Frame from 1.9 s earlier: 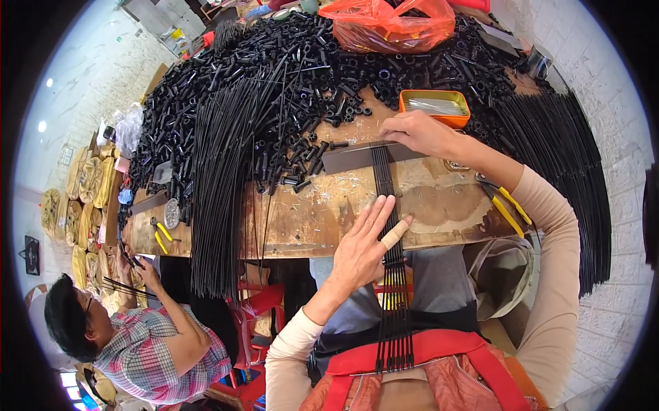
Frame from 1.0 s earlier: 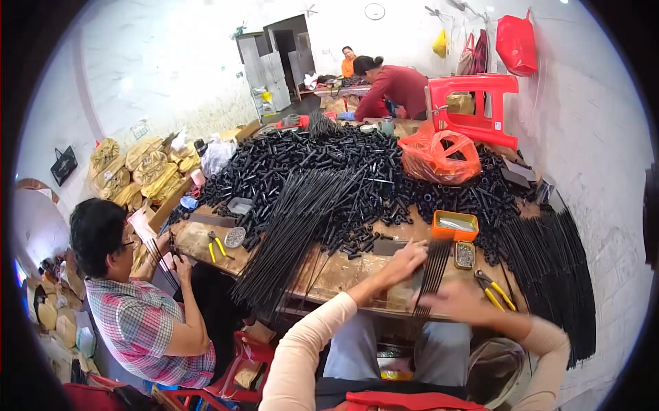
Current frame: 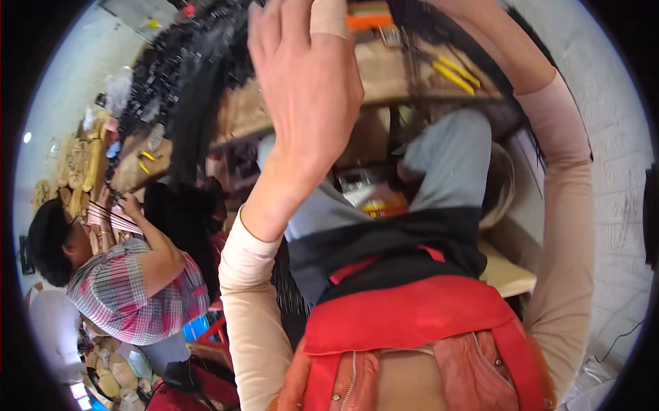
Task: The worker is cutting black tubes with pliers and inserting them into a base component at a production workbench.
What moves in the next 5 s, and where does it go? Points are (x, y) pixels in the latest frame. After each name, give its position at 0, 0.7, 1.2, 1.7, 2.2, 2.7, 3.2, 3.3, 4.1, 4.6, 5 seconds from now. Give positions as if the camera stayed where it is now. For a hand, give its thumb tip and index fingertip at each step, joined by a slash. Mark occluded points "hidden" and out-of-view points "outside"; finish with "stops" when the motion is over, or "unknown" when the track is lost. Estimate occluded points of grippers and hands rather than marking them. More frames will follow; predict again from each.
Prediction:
bundle of black umbrella ribs: (405, 36) (373, 134) (364, 119) (361, 123) (360, 124) (362, 124) (368, 123) (369, 122) (379, 209) (385, 223) (386, 240)
slim black plastic tube: hidden hidden hidden hidden hidden (300, 85) (310, 87) (313, 78) (266, 71) (279, 105) (288, 128)
wide black plastic runner sleeve: hidden hidden hidden hidden hidden (299, 89) (305, 92) (307, 84) (246, 95) (283, 139) (278, 147)
left hand: (350, 45)/outside (372, 202)/(373, 189) (299, 42)/(303, 38) (283, 13)/(282, 9) (288, 20)/(283, 16) (311, 92)/(305, 85) (320, 90)/(313, 83) (325, 77)/(322, 72) (287, 81)/(291, 78) (298, 118)/(298, 115) (290, 130)/(299, 126)
right hand: outside (367, 137)/(364, 152) (357, 121)/(352, 120) (356, 132)/(350, 131) (356, 129)/(350, 128) (356, 115)/(349, 115) (362, 114)/(356, 112) (362, 115)/(356, 113) (364, 167)/(358, 168) (364, 179)/(360, 178) (360, 168)/(354, 169)

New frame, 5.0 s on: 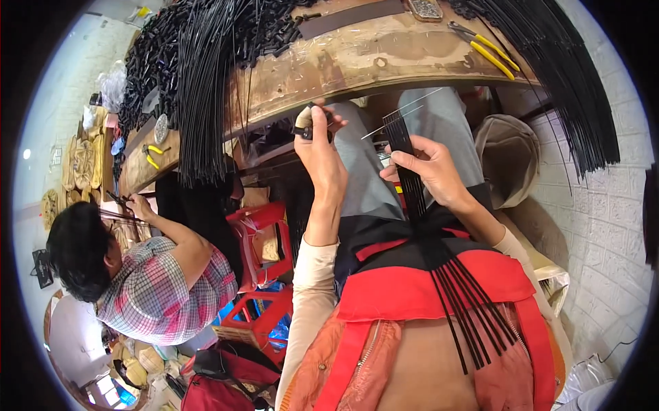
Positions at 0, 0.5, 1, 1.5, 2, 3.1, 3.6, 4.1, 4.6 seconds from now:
slim black plastic tube: (312, 109) (406, 93) (386, 96) (313, 119) (340, 131) (341, 130) (349, 130) (347, 131) (354, 132)
wide black plastic runner sleeve: (303, 132) (375, 91) (359, 101) (310, 144) (318, 156) (316, 157) (323, 157) (321, 157) (326, 159)
left hand: (315, 111)/(324, 105) (395, 85)/(415, 85) (382, 91)/(400, 89) (317, 122)/(321, 115) (337, 137)/(341, 130) (338, 138)/(334, 122) (346, 139)/(344, 124) (345, 138)/(345, 128) (351, 139)/(352, 128)
right hand: (397, 156)/(390, 154) (392, 165)/(383, 163) (393, 163)/(385, 160) (384, 170)/(379, 168) (388, 175)/(385, 172) (383, 172)/(380, 169) (388, 171)/(384, 170) stops

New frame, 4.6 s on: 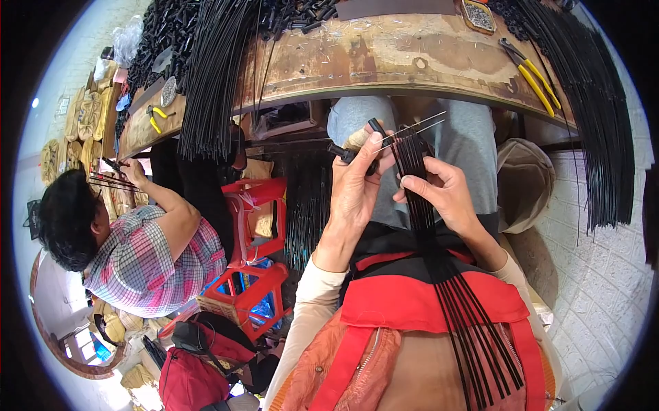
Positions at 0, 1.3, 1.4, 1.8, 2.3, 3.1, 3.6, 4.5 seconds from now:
bundle of black umbrella ribs: (429, 250) (432, 256) (432, 255) (432, 256) (433, 256) (433, 264) (432, 262) (429, 252)
slim black plastic tube: (378, 129) (385, 133) (386, 134) (382, 133) (383, 136) (389, 141) (396, 143) (397, 132)
wide black plastic runner sleeve: (342, 153) (348, 158) (347, 159) (345, 163) (354, 160) (359, 168) (377, 109) (387, 107)
left hand: (373, 137)/(376, 125) (384, 152)/(382, 130) (384, 152)/(381, 130) (383, 152)/(375, 129) (377, 151)/(395, 138) (385, 157)/(403, 145) (423, 113)/(436, 109) (387, 121)/(384, 97)
right hand: (406, 179)/(403, 177) (409, 177)/(405, 175) (410, 177)/(406, 173) (406, 175)/(402, 171) (409, 175)/(402, 171) (409, 181)/(398, 171) (412, 179)/(398, 163) (411, 174)/(399, 155)

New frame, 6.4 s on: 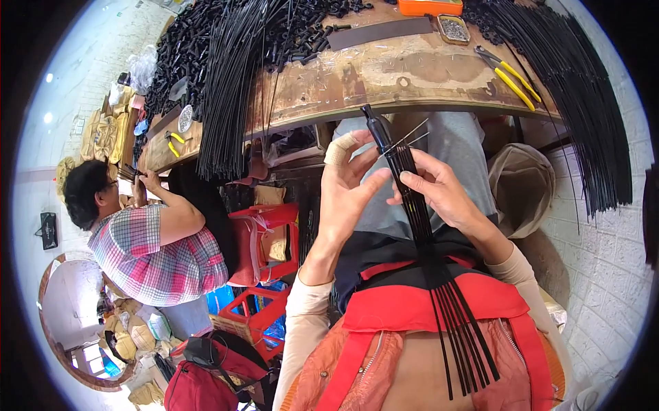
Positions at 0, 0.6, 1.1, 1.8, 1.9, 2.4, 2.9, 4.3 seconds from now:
bundle of black umbrella ribs: (428, 255) (430, 251) (430, 254) (398, 186) (394, 178) (399, 170) (386, 170) (376, 156)
wide black plastic runner sleeve: (375, 126) (378, 120) (376, 124) (365, 114) (363, 109) (359, 102) (347, 107) (355, 94)
left hand: (376, 158)/(361, 131) (381, 153)/(363, 127) (385, 155)/(360, 116) (375, 151)/(370, 125) (373, 145)/(370, 120) (369, 132)/(374, 116) (358, 134)/(366, 116) (390, 126)/(381, 118)
right hand: (404, 174)/(391, 163) (406, 172)/(392, 158) (406, 174)/(391, 162) (396, 161)/(388, 143) (395, 159)/(392, 144) (395, 148)/(387, 145) (386, 149)/(378, 146) (385, 142)/(394, 137)

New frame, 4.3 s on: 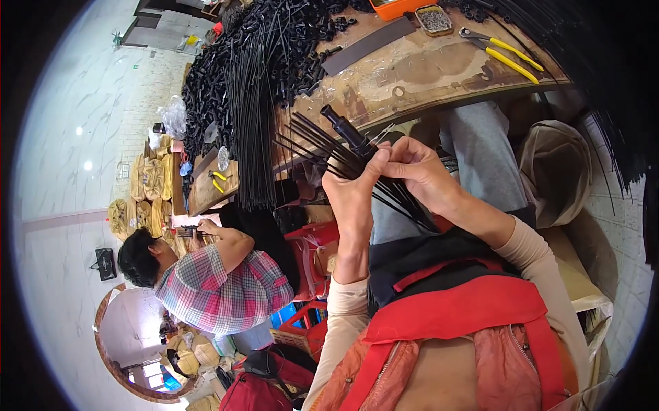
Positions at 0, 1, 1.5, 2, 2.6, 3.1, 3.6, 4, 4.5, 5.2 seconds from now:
bundle of black umbrella ribs: (379, 183) (366, 187) (373, 176) (404, 170) (404, 180) (406, 182) (400, 170) (397, 171) (398, 174) (390, 166)
wide black plastic runner sleeve: (347, 130) (348, 141) (371, 163) (406, 150) (407, 148) (416, 153) (409, 140) (401, 139) (404, 146) (383, 136)
yellow-handled cutting pliers: (505, 54) (505, 54) (505, 54) (501, 43) (481, 182) (487, 197) (479, 168) (473, 169) (477, 186) (459, 167)
left hand: (385, 153)/(377, 146) (384, 168)/(384, 160) (398, 172)/(405, 164) (438, 177)/(432, 152) (436, 183)/(442, 160) (449, 191)/(453, 158) (435, 174)/(443, 145) (434, 178)/(443, 151) (429, 179)/(431, 171) (417, 162)/(422, 153)
right hand: (386, 167)/(394, 160) (391, 174)/(372, 167) (405, 185)/(391, 174) (506, 54)/(510, 38) (486, 195)/(464, 169) (488, 222)/(484, 185) (495, 196)/(496, 166) (484, 192)/(480, 167) (473, 190)/(479, 214) (460, 183)/(471, 180)

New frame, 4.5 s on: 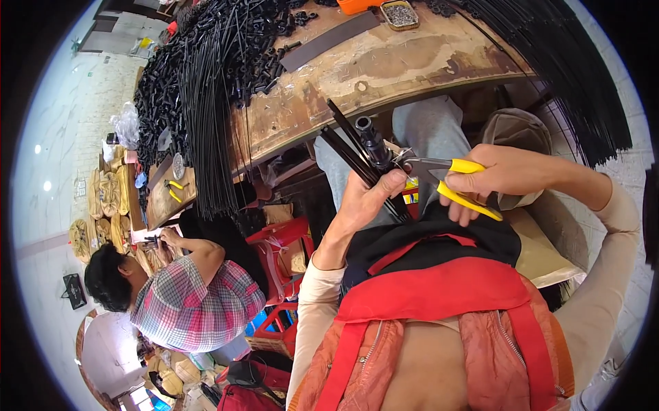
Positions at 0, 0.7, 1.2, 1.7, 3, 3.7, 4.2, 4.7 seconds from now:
bundle of black umbrella ribs: (368, 171) (359, 163) (360, 165) (356, 163) (366, 159) (365, 170) stops
wide black plastic runner sleeve: (373, 142) (351, 133) (359, 138) (351, 128) (365, 125) (378, 138) (373, 141) (366, 137)
yellow-handled cutting pliers: (449, 179) (430, 160) (429, 175) (427, 165) (438, 144) (454, 188) (451, 189) (434, 168)
left hand: (402, 174)/(401, 165) (387, 158)/(391, 148) (384, 162)/(391, 168) (382, 152)/(383, 156) (397, 159)/(393, 154) (396, 168)/(407, 145) (393, 170)/(404, 146) (393, 166)/(398, 150)
right hand: (446, 184)/(452, 206) (433, 177)/(441, 172) (431, 176)/(424, 182) (431, 174)/(412, 148) (459, 166)/(441, 129) (470, 219)/(448, 193) (475, 220)/(457, 199) (438, 182)/(435, 174)

